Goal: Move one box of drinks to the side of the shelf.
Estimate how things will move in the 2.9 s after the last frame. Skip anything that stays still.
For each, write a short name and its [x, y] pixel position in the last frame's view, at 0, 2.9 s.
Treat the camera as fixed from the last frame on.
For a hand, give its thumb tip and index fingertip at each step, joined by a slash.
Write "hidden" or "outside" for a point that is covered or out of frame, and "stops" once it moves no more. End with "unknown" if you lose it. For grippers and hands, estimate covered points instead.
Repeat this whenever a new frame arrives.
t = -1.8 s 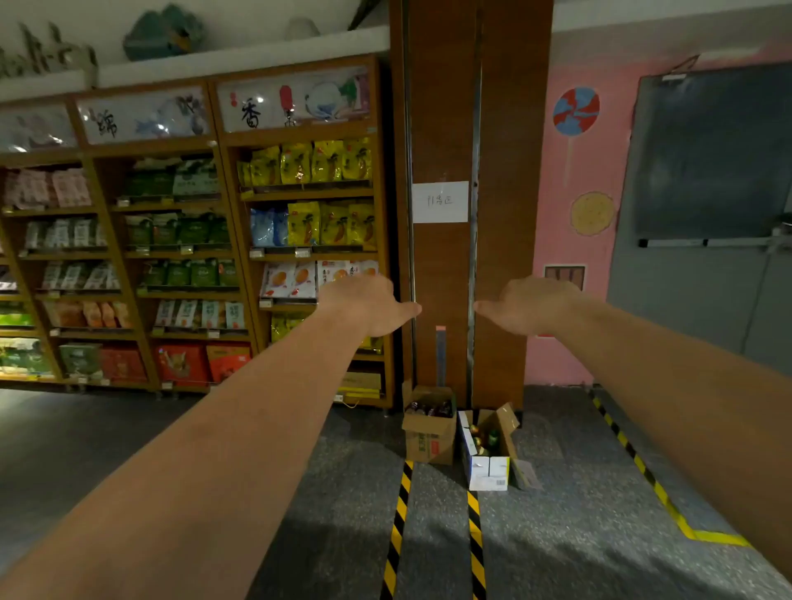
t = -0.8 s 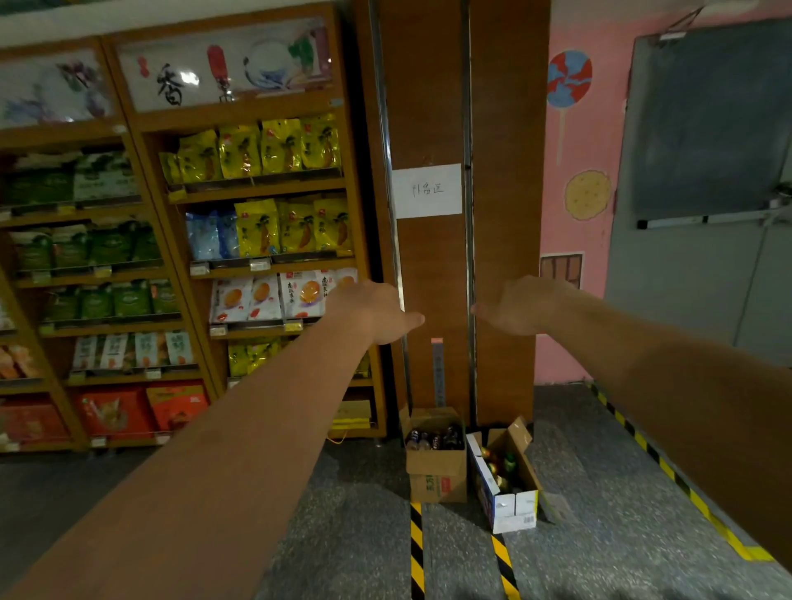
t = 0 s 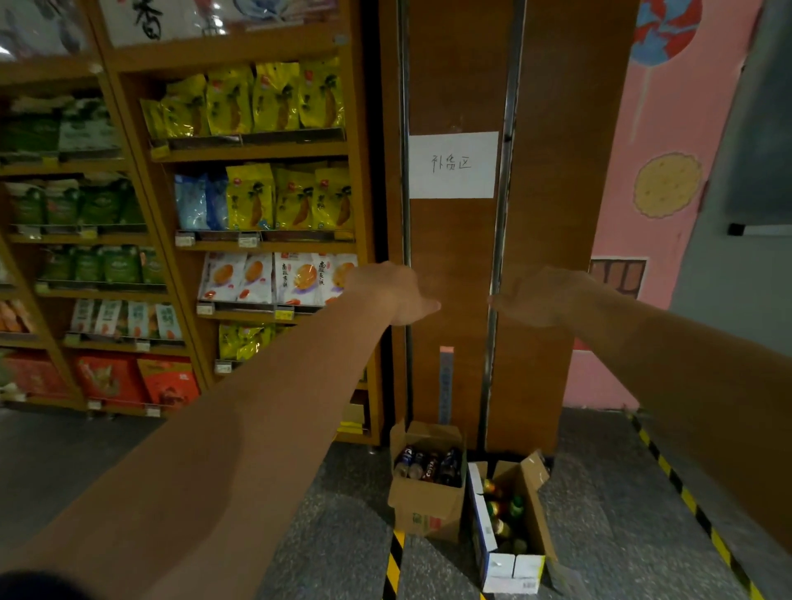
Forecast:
left hand: [441, 300]/[404, 294] [426, 302]/[413, 307]
right hand: [484, 293]/[511, 298] [439, 302]/[452, 309]

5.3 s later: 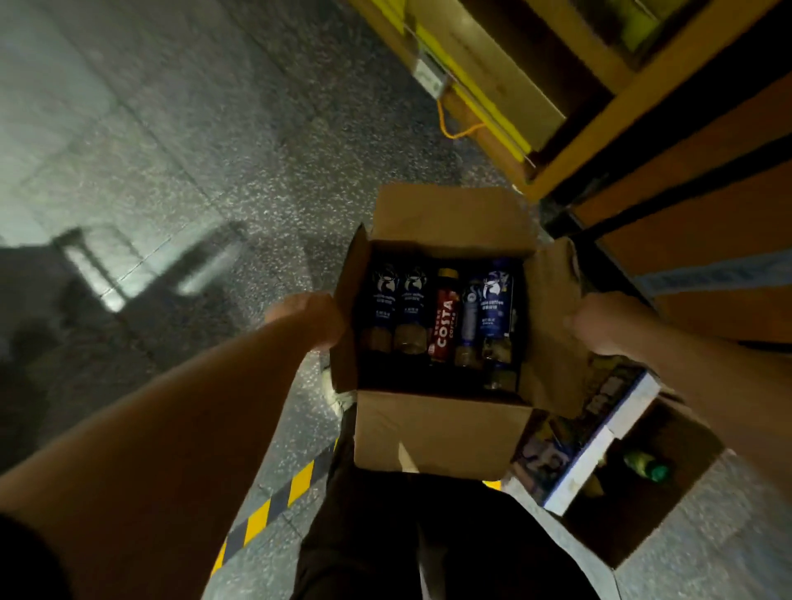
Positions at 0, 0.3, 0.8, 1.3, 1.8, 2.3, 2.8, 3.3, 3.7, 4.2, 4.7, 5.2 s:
brown cardboard box of coffee bottles: [445, 332] [319, 275] [115, 141] outside outside outside outside outside outside outside outside outside
left hand: [334, 316]/[322, 321] [203, 285]/[202, 288] outside outside outside outside outside outside outside outside outside outside
right hand: [586, 324]/[578, 329] [461, 223]/[481, 232] [237, 49]/[263, 56] outside outside outside outside outside outside outside outside outside

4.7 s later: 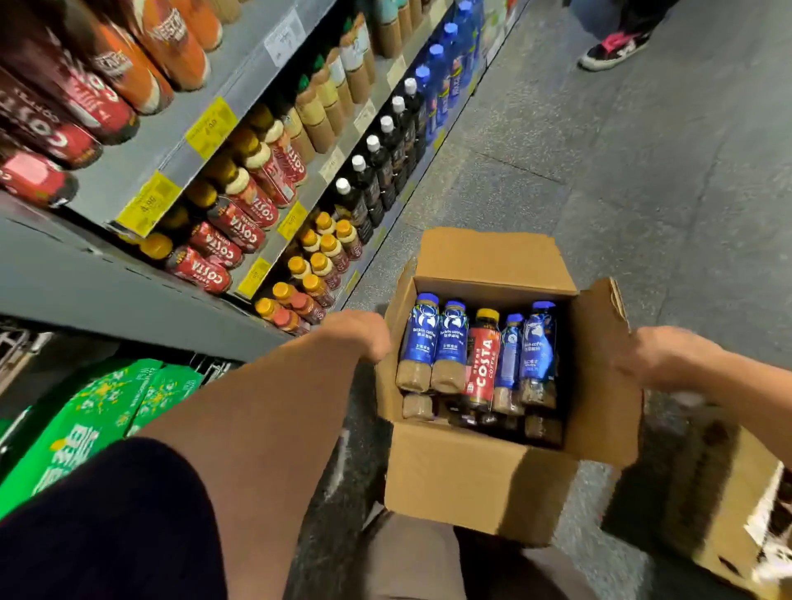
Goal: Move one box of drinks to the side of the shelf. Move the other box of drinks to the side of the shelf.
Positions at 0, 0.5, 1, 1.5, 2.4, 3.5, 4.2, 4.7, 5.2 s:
brown cardboard box of coffee bottles: [485, 371] [526, 209] [525, 165] [495, 178] [554, 41] [554, 41] hidden hidden hidden
left hand: [377, 345]/[369, 350] [448, 218]/[430, 218] [473, 211]/[463, 225] [474, 223]/[469, 238] outside/[404, 17] unknown
right hand: [615, 356]/[635, 372] [620, 161]/[637, 166] [570, 101]/[577, 96] [522, 125]/[529, 124] outside unknown

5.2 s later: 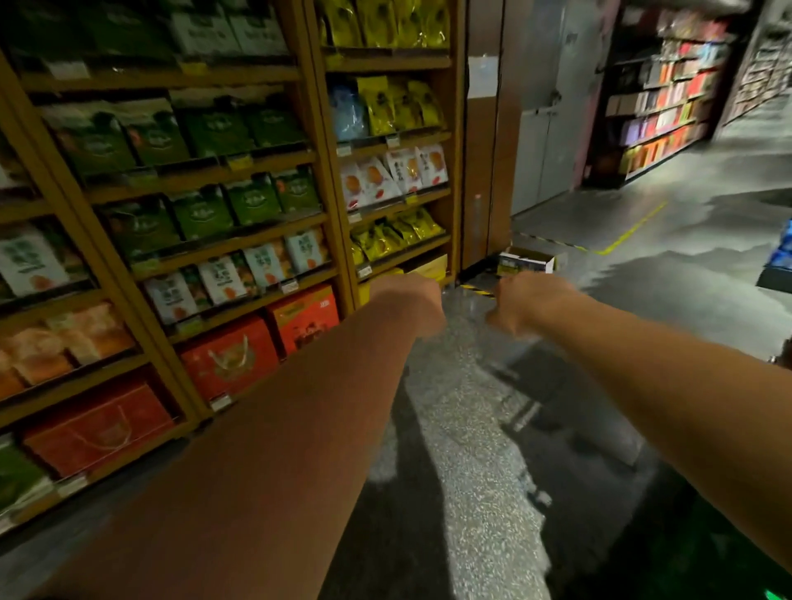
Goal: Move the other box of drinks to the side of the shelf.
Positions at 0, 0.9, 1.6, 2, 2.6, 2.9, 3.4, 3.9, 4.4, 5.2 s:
left hand: [428, 309]/[423, 314] [477, 183]/[470, 183] [478, 160]/[472, 162] [509, 150]/[505, 153] [525, 146]/[522, 150] [531, 147]/[528, 150] [556, 145]/[552, 147] [553, 141]/[550, 143] [548, 153]/[543, 155] [534, 197]/[532, 200]
right hand: [493, 311]/[498, 296] [495, 183]/[504, 184] [497, 164]/[503, 164] [527, 150]/[531, 152] [539, 148]/[543, 150] [545, 146]/[549, 148] [568, 143]/[570, 144] [565, 142]/[566, 144] [557, 150]/[558, 151] [544, 195]/[543, 197]

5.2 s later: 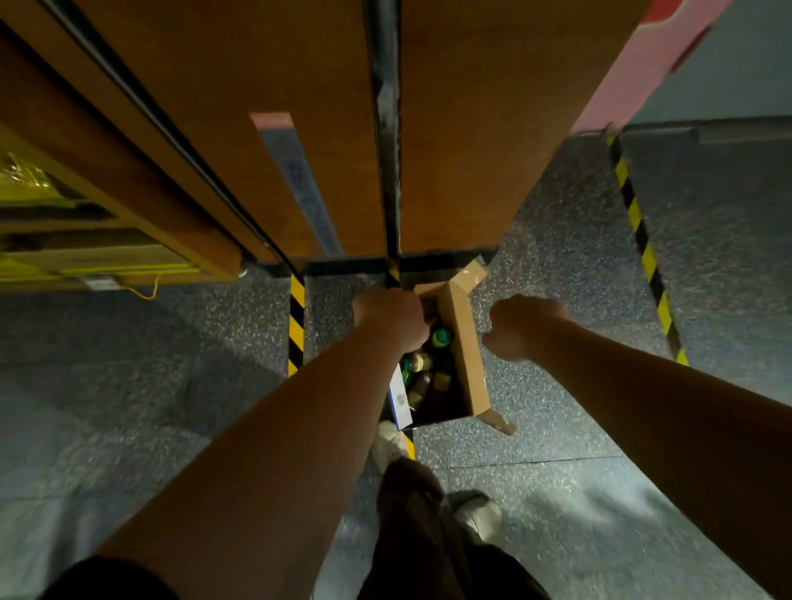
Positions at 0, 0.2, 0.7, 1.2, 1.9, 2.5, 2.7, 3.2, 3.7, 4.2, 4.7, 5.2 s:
white cardboard box of green-capped bottles: [433, 356] [433, 356] [426, 350] [428, 356] [421, 364] [295, 393] [189, 436] outside outside outside outside outside
left hand: [418, 317]/[401, 320] [420, 321]/[409, 319] [408, 368]/[381, 358] [388, 354]/[380, 363] [358, 368]/[348, 374] [174, 497]/[173, 507] outside outside outside outside outside outside
right hand: [490, 335]/[501, 325] [477, 336]/[488, 331] [458, 361]/[475, 353] [457, 340]/[469, 342] [444, 333]/[456, 338] [279, 341]/[297, 343] [111, 384]/[129, 383] outside outside outside outside outside

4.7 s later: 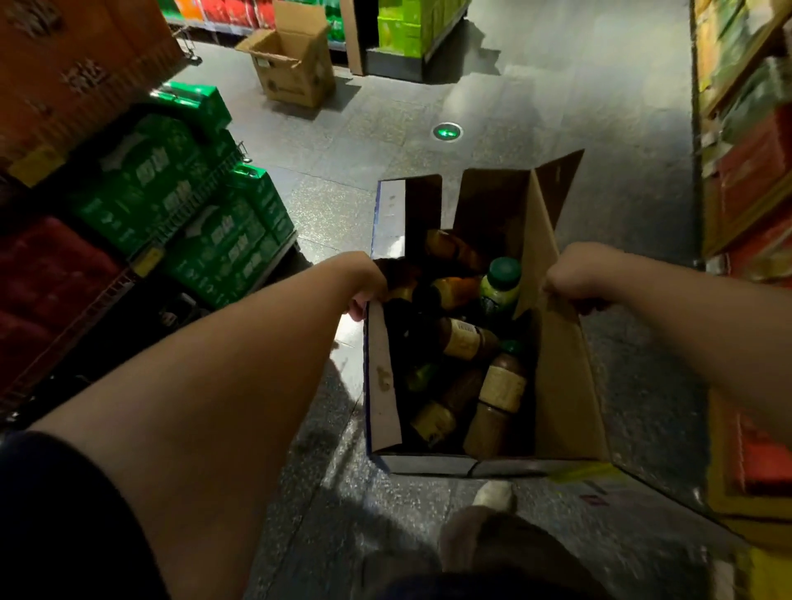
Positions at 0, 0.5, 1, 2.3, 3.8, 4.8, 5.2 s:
white cardboard box of green-capped bottles: [470, 332] [440, 191] [393, 95] [254, 8] outside outside [129, 28]
left hand: [371, 293]/[369, 295] [371, 188]/[363, 192] [337, 95]/[329, 104] [221, 21]/[216, 30] outside [92, 5]/[96, 15] [141, 38]/[150, 48]
right hand: [551, 282]/[571, 295] [488, 146]/[499, 149] [426, 56]/[437, 63] outside outside outside [103, 13]/[102, 24]

